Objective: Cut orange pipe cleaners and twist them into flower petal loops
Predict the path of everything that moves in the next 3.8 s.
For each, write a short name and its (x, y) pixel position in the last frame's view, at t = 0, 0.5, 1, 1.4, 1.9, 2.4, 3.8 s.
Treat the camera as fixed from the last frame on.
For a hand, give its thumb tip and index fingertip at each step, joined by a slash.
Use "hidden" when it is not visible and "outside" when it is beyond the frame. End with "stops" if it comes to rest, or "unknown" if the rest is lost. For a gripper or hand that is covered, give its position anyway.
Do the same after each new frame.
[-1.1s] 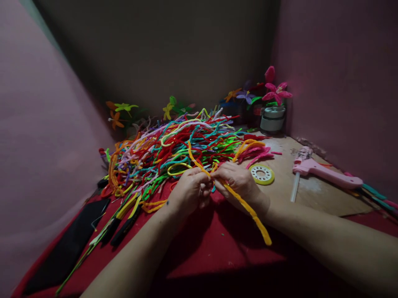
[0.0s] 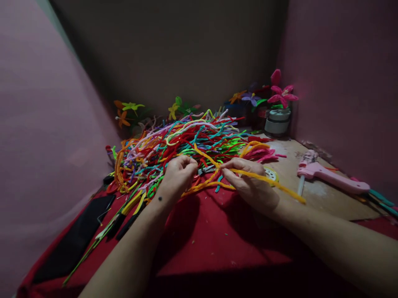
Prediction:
orange pipe cleaner: (223, 168) (224, 162) (226, 160) (228, 158) (239, 146) (229, 154) (230, 160)
red and yellow handled scissors: (199, 175) (199, 175) (193, 170) (189, 166) (194, 172) (200, 171) (203, 172)
left hand: (199, 166)/(197, 168) (161, 180)/(160, 184) unknown
right hand: (227, 170)/(222, 173) (227, 163)/(227, 163) (231, 164)/(232, 162) (234, 161)/(234, 160) (241, 149)/(243, 148) (232, 155)/(231, 156) (228, 162)/(229, 164)

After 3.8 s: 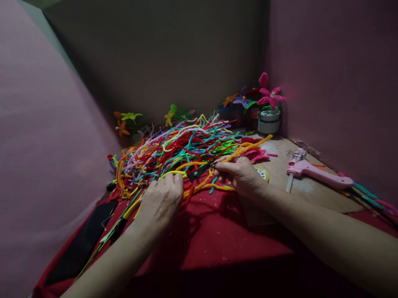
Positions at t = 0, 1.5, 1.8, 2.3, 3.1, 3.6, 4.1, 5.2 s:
orange pipe cleaner: (218, 164) (218, 160) (218, 160) (218, 164) (221, 158) (222, 160) (220, 161) (222, 155)
red and yellow handled scissors: (193, 176) (198, 172) (199, 173) (164, 160) (200, 173) (201, 173) (185, 166) (191, 168)
left hand: (174, 186)/(175, 188) (180, 185)/(181, 188) (179, 186)/(181, 189) (182, 171)/(176, 169) (187, 186)/(186, 185) (185, 185)/(186, 185) (187, 177)/(183, 178) (201, 180)/(199, 183)
right hand: (216, 166)/(217, 167) (218, 161)/(216, 163) (217, 161)/(216, 164) (220, 164)/(218, 164) (219, 160)/(217, 161) stops

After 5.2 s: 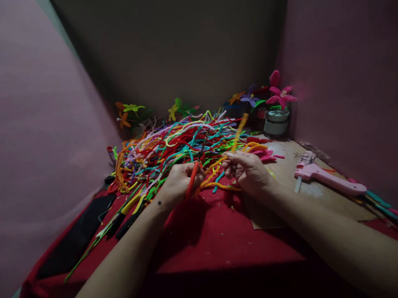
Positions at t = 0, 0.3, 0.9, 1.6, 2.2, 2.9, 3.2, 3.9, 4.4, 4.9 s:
orange pipe cleaner: (230, 152) (234, 161) (249, 146) (255, 146) (255, 147) (253, 147) stops
red and yellow handled scissors: (197, 165) (210, 163) (196, 163) (207, 173) (207, 174) (205, 175) stops
left hand: (206, 178)/(204, 181) (212, 183)/(207, 187) (198, 181)/(197, 184) (199, 188)/(197, 189) (194, 189)/(195, 189) (190, 189)/(192, 189) stops
right hand: (227, 156)/(226, 159) (217, 169)/(218, 171) (223, 160)/(223, 160) (226, 158)/(228, 157) (226, 160)/(225, 159) (225, 163)/(224, 161) (225, 163)/(224, 161) (226, 160)/(227, 158) (226, 162)/(227, 160) (226, 158)/(229, 157)

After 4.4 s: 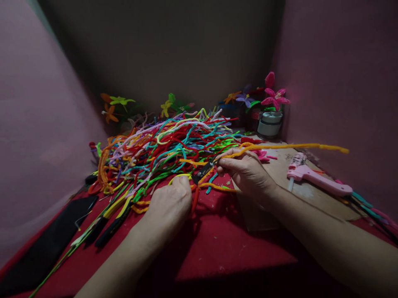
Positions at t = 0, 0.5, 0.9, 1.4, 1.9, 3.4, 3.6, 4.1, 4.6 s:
orange pipe cleaner: (249, 148) (249, 148) (253, 145) (253, 146) (219, 162) (204, 161) (207, 163) (207, 158) (204, 147)
red and yellow handled scissors: (198, 176) (197, 175) (174, 166) (182, 175) hidden hidden hidden hidden hidden
left hand: (180, 191)/(182, 192) (180, 189)/(184, 191) (169, 175)/(165, 176) (174, 180)/(173, 179) (205, 160)/(210, 161) (170, 144)/(175, 144) (172, 146)/(175, 146) (170, 147)/(177, 148) (187, 143)/(193, 145)
right hand: (221, 162)/(223, 160) (222, 158)/(225, 158) (231, 154)/(232, 152) (233, 155)/(235, 153) (221, 163)/(223, 161) (247, 133)/(247, 159) (247, 131)/(248, 156) (220, 154)/(216, 152) (213, 169)/(212, 171)

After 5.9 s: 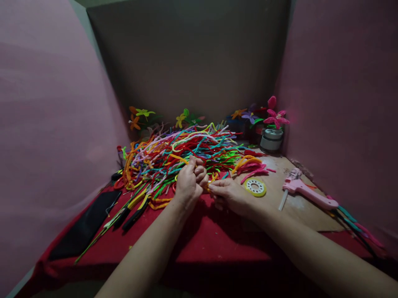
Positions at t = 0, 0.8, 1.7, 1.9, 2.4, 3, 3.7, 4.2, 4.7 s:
orange pipe cleaner: (208, 182) (206, 187) (209, 173) (210, 173) (219, 166) (223, 168) (217, 173) (217, 176) (214, 178)
left hand: (190, 152)/(200, 163) (193, 151)/(203, 159) (213, 167)/(208, 175) (212, 166)/(207, 176) (216, 169)/(213, 172) (226, 183)/(219, 187) (217, 174)/(215, 173) (214, 180)/(217, 183) (213, 189)/(211, 194)
right hand: (208, 188)/(217, 197) (209, 195)/(207, 198) (212, 181)/(216, 187) (212, 181)/(212, 186) (218, 174)/(219, 177) (222, 170)/(223, 173) (218, 179)/(220, 181) (219, 185)/(223, 187) (217, 190)/(218, 195)

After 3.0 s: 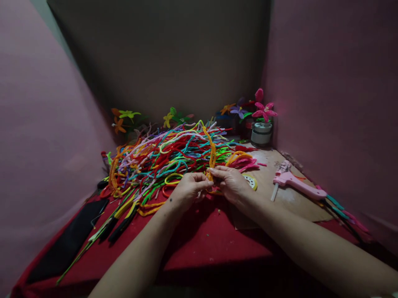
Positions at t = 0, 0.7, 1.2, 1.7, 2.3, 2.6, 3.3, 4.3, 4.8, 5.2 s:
orange pipe cleaner: (211, 168) (205, 174) (205, 177) (203, 179) (204, 175) (203, 178) (203, 180) (204, 176) stops
left hand: (215, 183)/(209, 188) (204, 175)/(203, 173) (202, 181)/(206, 184) (202, 190)/(200, 196) (205, 181)/(202, 183) (206, 181)/(201, 186) (205, 181)/(199, 187) (203, 183)/(198, 185) (201, 176)/(203, 180) (199, 180)/(201, 186)
right hand: (210, 171)/(211, 173) (206, 180)/(208, 182) (208, 186)/(212, 187) (207, 191)/(207, 196) (206, 184)/(208, 189) (206, 185)/(208, 190) (209, 182)/(209, 189) (206, 184)/(206, 192) (206, 177)/(206, 184) (206, 180)/(205, 187)

